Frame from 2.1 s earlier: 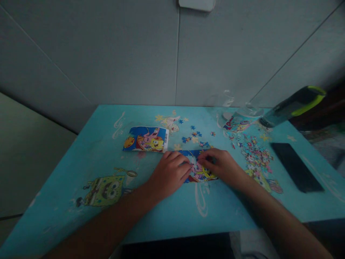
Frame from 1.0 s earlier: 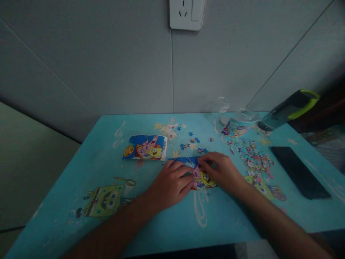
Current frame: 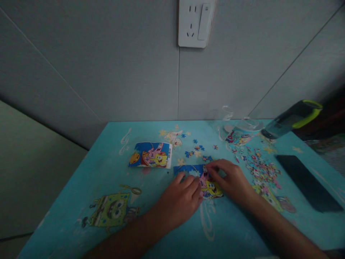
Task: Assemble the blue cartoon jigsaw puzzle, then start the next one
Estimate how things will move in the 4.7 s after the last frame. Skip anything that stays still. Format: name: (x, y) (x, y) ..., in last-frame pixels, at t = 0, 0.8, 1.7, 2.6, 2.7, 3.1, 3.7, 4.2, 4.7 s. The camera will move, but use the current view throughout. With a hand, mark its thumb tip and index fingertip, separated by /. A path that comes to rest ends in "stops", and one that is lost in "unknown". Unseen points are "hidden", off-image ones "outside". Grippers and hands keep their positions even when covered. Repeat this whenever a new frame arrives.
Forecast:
small blue jigsaw piece: (188, 154) (188, 154) (188, 154) (187, 155) (188, 154) (203, 164) (200, 177) stops
left hand: (203, 196)/(204, 186) (203, 200)/(203, 189) (200, 197)/(203, 190) (202, 199)/(202, 191) (202, 199)/(202, 191) (201, 198)/(203, 190) (198, 197)/(201, 189) (199, 200)/(202, 189) (191, 190)/(194, 184)
right hand: (210, 170)/(206, 170) (218, 158)/(214, 156) (232, 153)/(230, 153) (188, 157)/(185, 151) (189, 157)/(187, 152) (205, 169)/(201, 166) (206, 179)/(201, 179) stops

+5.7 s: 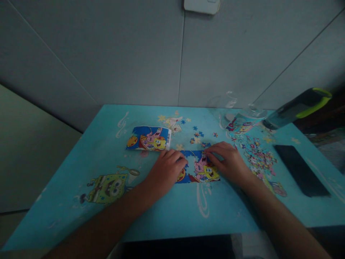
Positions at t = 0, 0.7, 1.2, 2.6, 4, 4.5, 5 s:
left hand: (185, 167)/(187, 166) (185, 166)/(185, 164) (191, 163)/(189, 163) (195, 159)/(195, 159) (192, 160)/(191, 162) (175, 146)/(177, 146) (177, 151)/(181, 151)
right hand: (209, 155)/(205, 154) (208, 155)/(205, 154) (207, 156)/(204, 155) (207, 158)/(203, 157) (218, 147)/(216, 146) (223, 141)/(219, 139) (218, 147)/(216, 146)

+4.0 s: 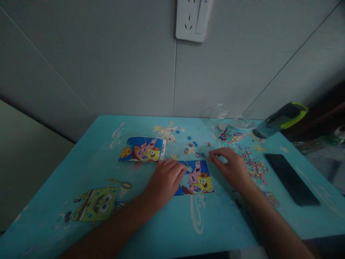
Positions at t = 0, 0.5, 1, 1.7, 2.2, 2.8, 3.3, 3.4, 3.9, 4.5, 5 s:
pink and blue jigsaw piece: (209, 145) (209, 145) (209, 145) (209, 145) (208, 147) (193, 163) (190, 164) (189, 164) stops
left hand: (186, 171)/(185, 173) (169, 157)/(171, 157) (171, 162)/(175, 162) (173, 165)/(176, 167) (174, 166)/(177, 168) (178, 173)/(181, 174) (179, 174)/(181, 176) stops
right hand: (211, 157)/(209, 156) (216, 151)/(212, 148) (212, 156)/(209, 155) (212, 150)/(210, 147) (209, 147)/(209, 146) (199, 162)/(193, 163) (194, 166)/(190, 164) stops

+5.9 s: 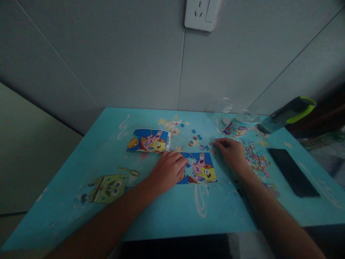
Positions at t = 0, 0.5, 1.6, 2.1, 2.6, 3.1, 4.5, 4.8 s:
small blue jigsaw piece: (182, 125) (182, 125) (181, 124) (199, 145) (206, 149) (200, 153) (191, 159) (189, 159)
right hand: (216, 142)/(216, 142) (216, 143)/(215, 143) (183, 127)/(183, 126) (203, 145)/(199, 142) (208, 150)/(205, 147) (203, 156)/(200, 153) (193, 163)/(190, 157) (191, 166)/(186, 164)

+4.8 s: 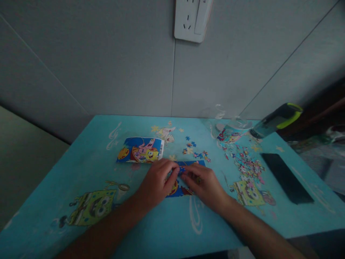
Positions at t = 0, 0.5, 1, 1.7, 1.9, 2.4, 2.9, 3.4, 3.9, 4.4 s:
small blue jigsaw piece: (181, 171) (181, 173) (181, 174) (180, 175) (181, 175) (183, 170) (186, 149) hidden hidden hidden
small blue jigsaw piece: (188, 138) (188, 138) (188, 138) (188, 138) (188, 138) (188, 138) (188, 138) (188, 139) (191, 144) (183, 162)
left hand: (178, 170)/(179, 173) (175, 169)/(176, 172) (177, 170)/(177, 173) (176, 171)/(176, 173) (176, 170)/(175, 173) (177, 171)/(176, 174) (173, 167)/(174, 169) (166, 159)/(166, 162) (171, 155)/(171, 157) (173, 165)/(175, 161)
right hand: (184, 177)/(179, 174) (185, 177)/(181, 175) (186, 177)/(182, 178) (184, 180)/(183, 180) (186, 180)/(185, 180) (188, 172)/(187, 174) (191, 152)/(188, 150) (189, 140)/(190, 139) (194, 144)/(194, 144) (186, 163)/(184, 158)

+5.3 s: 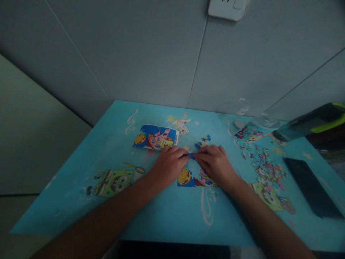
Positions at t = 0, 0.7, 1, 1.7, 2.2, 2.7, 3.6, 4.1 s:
small blue jigsaw piece: (191, 155) (204, 152) (203, 153) (196, 156) (195, 158) (196, 155) (184, 157) (183, 158)
left hand: (187, 163)/(190, 159) (186, 162)/(190, 158) (187, 160)/(192, 157) (194, 164)/(196, 160) (191, 157)/(193, 157) (180, 153)/(182, 152) (178, 165)/(180, 164) (179, 167)/(182, 163)
right hand: (198, 160)/(192, 157) (206, 153)/(205, 151) (206, 153)/(204, 154) (198, 160)/(196, 155) (200, 159)/(196, 156) (202, 158)/(196, 156) (190, 161)/(186, 159) (189, 161)/(185, 160)

